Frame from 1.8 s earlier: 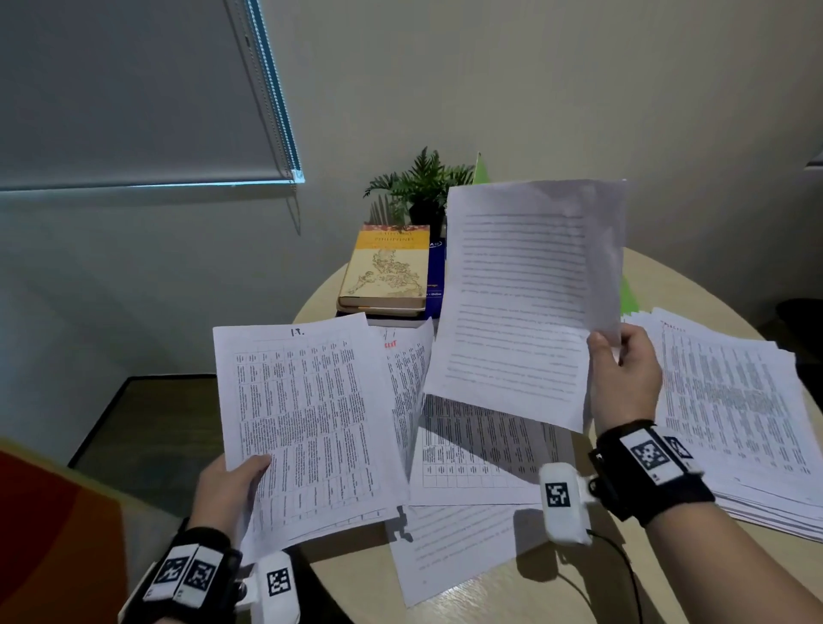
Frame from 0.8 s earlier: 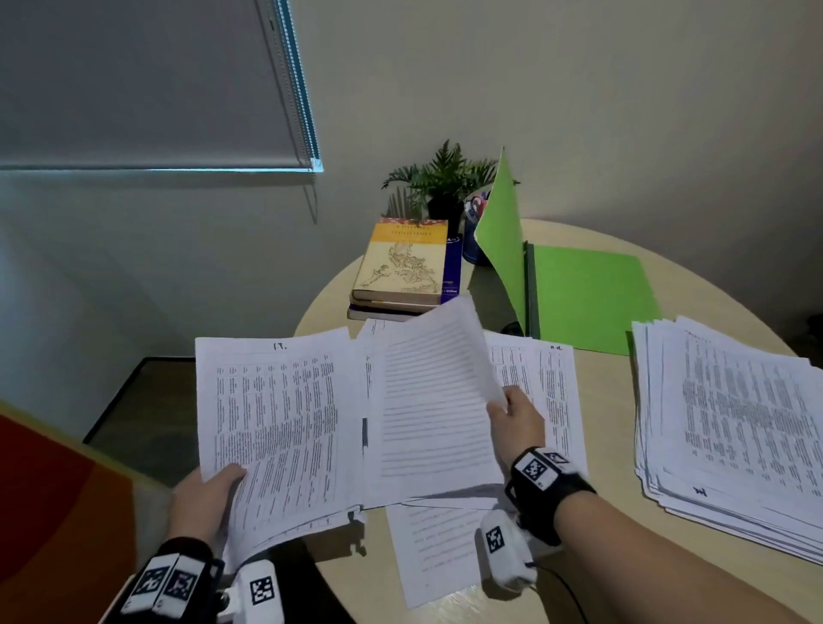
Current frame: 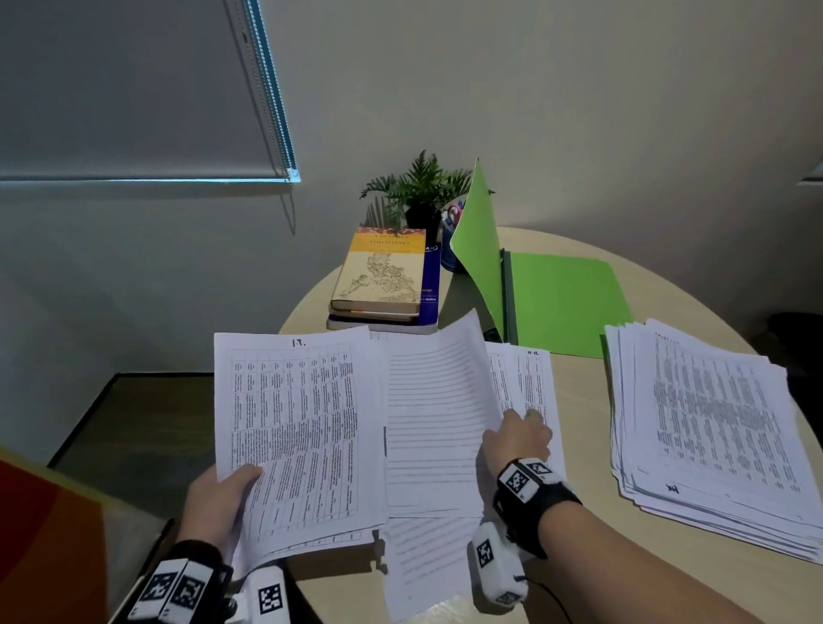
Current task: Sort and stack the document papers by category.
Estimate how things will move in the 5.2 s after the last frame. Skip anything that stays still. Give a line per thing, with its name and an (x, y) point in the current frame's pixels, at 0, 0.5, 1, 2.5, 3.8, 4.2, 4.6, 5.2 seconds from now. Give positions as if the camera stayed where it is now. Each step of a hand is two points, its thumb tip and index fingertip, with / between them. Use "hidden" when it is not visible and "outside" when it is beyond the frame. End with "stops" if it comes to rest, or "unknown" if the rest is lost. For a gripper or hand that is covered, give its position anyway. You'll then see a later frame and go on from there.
white sheet with paragraphs of text: (435, 418) (449, 428) (452, 457) (488, 432) (584, 356) (575, 365) (557, 376) (493, 420)
printed table sheets numbered 17: (301, 440) (276, 432) (260, 437) (286, 432) (384, 378) (386, 405) (387, 420) (374, 397)
white printed text page: (428, 561) (442, 565) (426, 602) hidden hidden hidden hidden hidden
printed table sheet numbered 22: (525, 386) (525, 386) (525, 386) (447, 518) hidden hidden hidden hidden
left hand: (259, 472)/(262, 458) (246, 466)/(245, 451) (228, 472)/(225, 454) (251, 467)/(252, 450) (366, 431)/(368, 434) (349, 417)/(346, 421) (361, 435)/(346, 399) (390, 426)/(399, 416)
right hand: (497, 432)/(505, 423) (521, 439)/(532, 398) (515, 478)/(511, 468) (540, 465)/(556, 443) (636, 406)/(633, 394) (623, 416)/(617, 398) (609, 427)/(606, 401) (536, 464)/(532, 441)

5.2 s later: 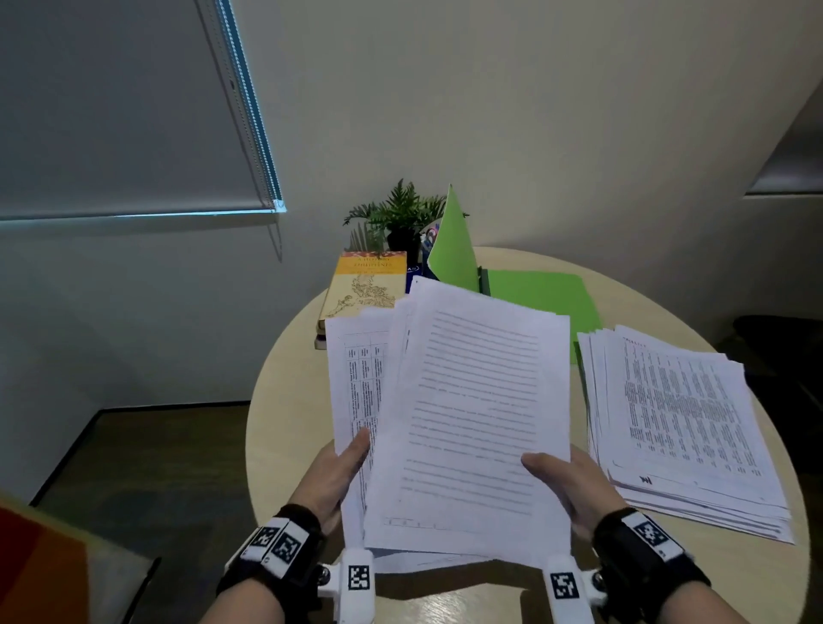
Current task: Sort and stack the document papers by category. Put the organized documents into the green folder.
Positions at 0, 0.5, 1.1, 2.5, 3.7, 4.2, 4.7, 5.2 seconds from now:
white sheet with paragraphs of text: (473, 422) (466, 439) (687, 416) (699, 407) (796, 398) (806, 427) (801, 435) (785, 428)
thick stack of printed papers: (682, 422) (682, 422) hidden (771, 410) outside outside outside outside
left hand: (377, 430)/(387, 424) (422, 466)/(429, 437) (558, 492)/(562, 499) (634, 440)/(632, 420) (716, 376)/(676, 341) (723, 406)/(682, 364) (734, 408)/(700, 368) (734, 400)/(720, 368)
right hand: (514, 460)/(510, 440) (532, 486)/(526, 448) (760, 488)/(747, 462) (773, 462)/(741, 424) outside outside outside/(792, 327) outside

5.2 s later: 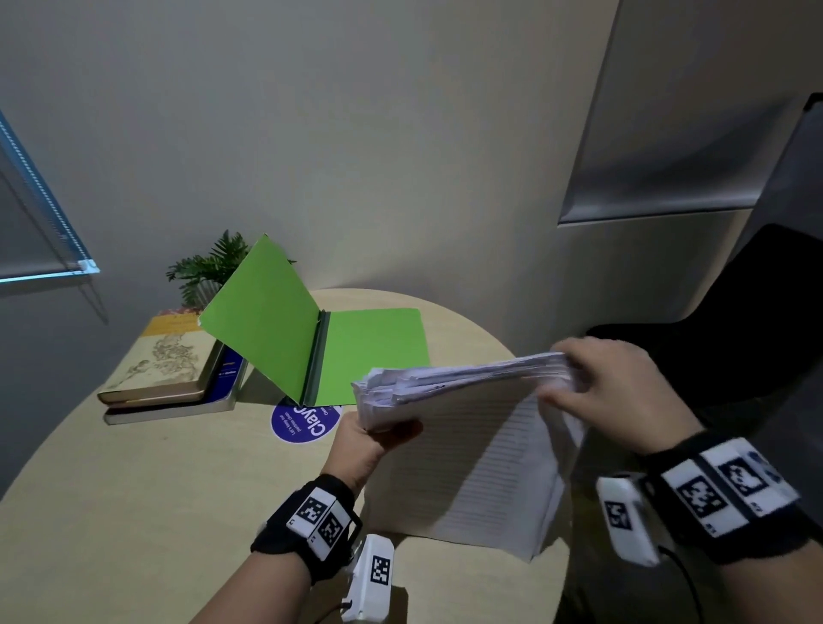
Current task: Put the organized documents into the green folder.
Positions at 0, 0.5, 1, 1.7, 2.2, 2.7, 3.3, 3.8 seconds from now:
white sheet with paragraphs of text: (465, 461) (457, 413) (454, 426) (449, 424) (450, 421) (455, 401) (449, 402) (425, 390)
thick stack of printed papers: (465, 437) (459, 396) (454, 410) (453, 408) (453, 405) (457, 392) (449, 394) (425, 390)
left hand: (421, 439)/(419, 407) (415, 398)/(397, 388) (406, 415)/(387, 381) (389, 352)/(389, 351) (390, 348)/(380, 344) (395, 388)/(393, 373) (387, 433)/(395, 411) (381, 463)/(379, 425)
right hand: (538, 390)/(543, 368) (515, 417)/(513, 399) (527, 345)/(526, 350) (502, 401)/(512, 379) (502, 388)/(504, 368) (495, 407)/(501, 399) (479, 438)/(487, 433) (461, 401)/(459, 390)

